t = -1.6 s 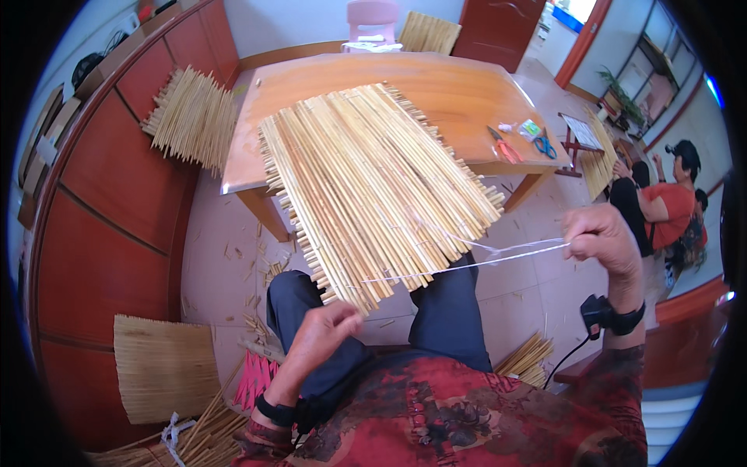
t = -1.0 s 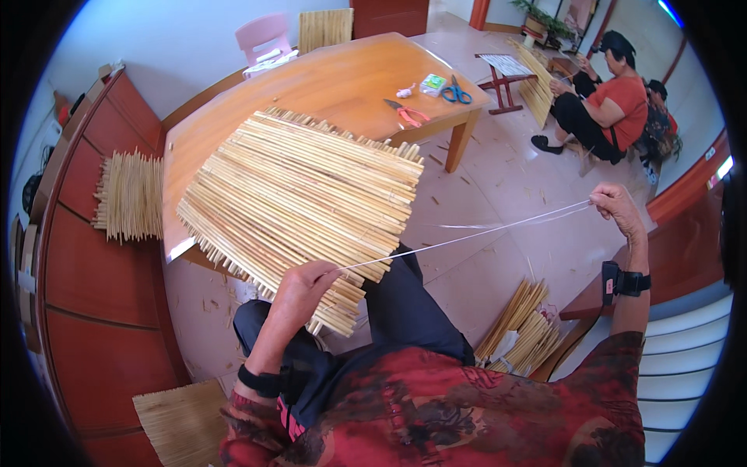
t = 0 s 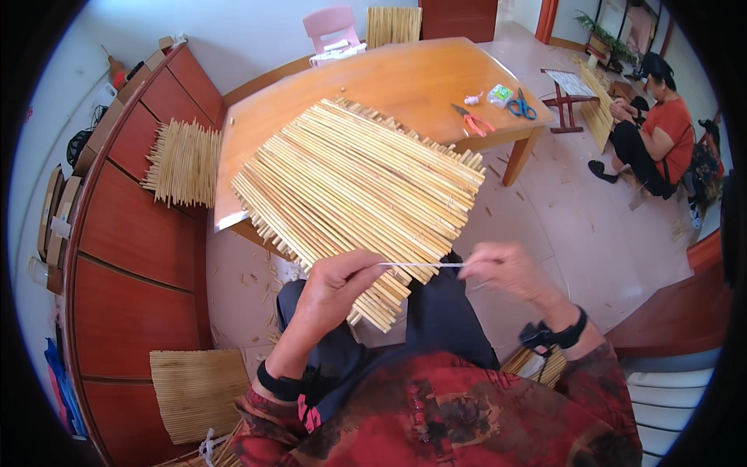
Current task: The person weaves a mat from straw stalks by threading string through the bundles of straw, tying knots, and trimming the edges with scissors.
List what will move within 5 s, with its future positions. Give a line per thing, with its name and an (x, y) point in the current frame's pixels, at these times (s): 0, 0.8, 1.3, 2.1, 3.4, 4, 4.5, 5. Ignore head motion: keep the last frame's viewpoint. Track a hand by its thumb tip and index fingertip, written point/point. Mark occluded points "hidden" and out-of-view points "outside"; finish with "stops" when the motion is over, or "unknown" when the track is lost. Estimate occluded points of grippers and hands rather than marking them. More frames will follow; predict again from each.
straw stalk mat: (360, 196) (360, 196) (360, 196) (360, 196) (360, 196) (360, 196) (343, 188) (344, 190)
white string: (423, 265) (440, 248) (466, 288) (416, 267) (400, 158) (319, 212) (329, 206) (326, 206)
left hand: (382, 272)/(385, 266) (258, 242)/(269, 240) (374, 287)/(380, 269) (390, 294)/(403, 293) (238, 147)/(241, 144) (279, 327)/(288, 321) (332, 300)/(343, 287) (342, 299)/(351, 287)
right hand: (471, 268)/(469, 273) (609, 250)/(607, 256) (534, 272)/(532, 267) (462, 220)/(461, 215) (586, 127)/(581, 122) (340, 277)/(337, 275) (347, 274)/(340, 272) (348, 277)/(342, 275)

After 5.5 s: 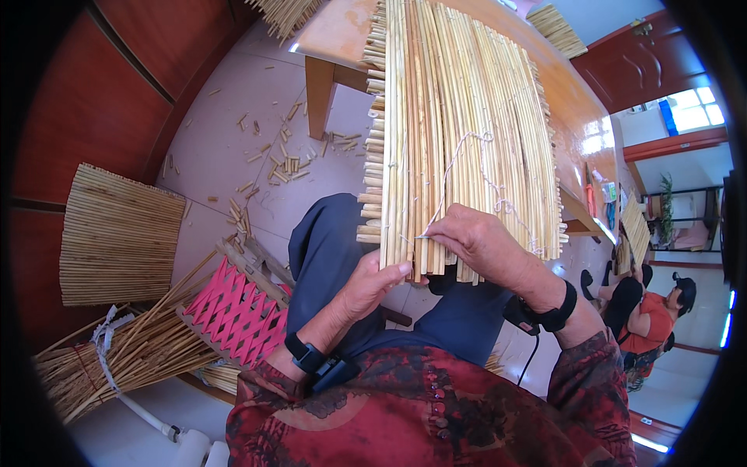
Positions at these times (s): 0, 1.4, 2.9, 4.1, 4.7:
straw stalk mat: (459, 134) (457, 130) (462, 133) (463, 136) (525, 78)
white string: (479, 152) (475, 149) (464, 157) (468, 157) (605, 187)
left hand: (408, 265)/(421, 250) (409, 266)/(419, 262) (402, 254)/(403, 238) (401, 255)/(401, 237) (571, 203)/(574, 183)
right hand: (441, 242)/(435, 236) (428, 248)/(427, 243) (462, 248)/(460, 242) (438, 255)/(433, 248) (586, 247)/(617, 209)

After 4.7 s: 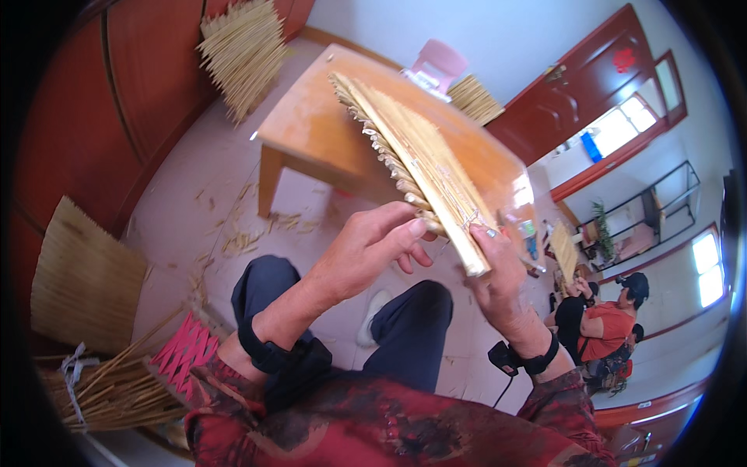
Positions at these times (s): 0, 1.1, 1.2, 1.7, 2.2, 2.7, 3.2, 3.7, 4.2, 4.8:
straw stalk mat: (418, 158) (530, 158) (526, 160) (456, 226) (443, 242) (424, 233) (413, 231) (414, 236) (417, 247) (504, 249)
white string: (470, 217) (571, 144) (560, 153) (493, 266) (503, 258) (487, 258) (481, 267) (482, 270) (484, 273) (538, 268)
left hand: (423, 226)/(434, 218) (426, 233)/(431, 219) (439, 218)/(439, 186) (428, 298)/(451, 276) (421, 326)/(442, 307) (419, 340)/(437, 328) (419, 345)/(433, 337) (419, 346)/(432, 339) (417, 344)/(428, 334) (473, 310)/(490, 286)
right hand: (471, 265)/(481, 227) (596, 204)/(592, 188) (585, 216)/(581, 197) (484, 321)/(492, 291) (472, 304)/(457, 279) (468, 325)/(441, 302) (459, 336)/(434, 310) (456, 336)/(432, 309) (446, 343)/(422, 311) (561, 335)/(550, 337)

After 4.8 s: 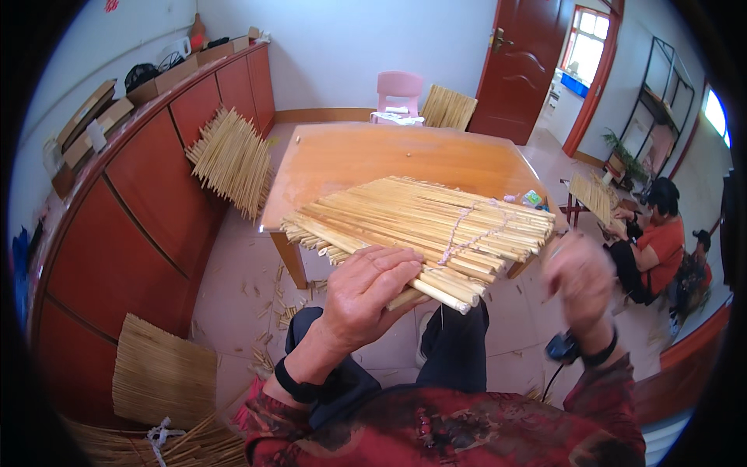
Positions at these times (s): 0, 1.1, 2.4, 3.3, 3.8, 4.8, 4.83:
straw stalk mat: (420, 231) (457, 175) (435, 245) (423, 250) (424, 249) (417, 252) (417, 253)
white string: (469, 231) (485, 236) (434, 332) (437, 331) (448, 331) (437, 327) (435, 327)
left hand: (422, 293)/(413, 267) (464, 217)/(462, 198) (441, 327)/(450, 312) (434, 358)/(446, 333) (445, 333)/(446, 328) (435, 320)/(433, 321) (433, 318)/(432, 320)
right hand: (529, 285)/(521, 291) (543, 293)/(542, 296) (520, 363)/(518, 367) (439, 342)/(432, 330) stops

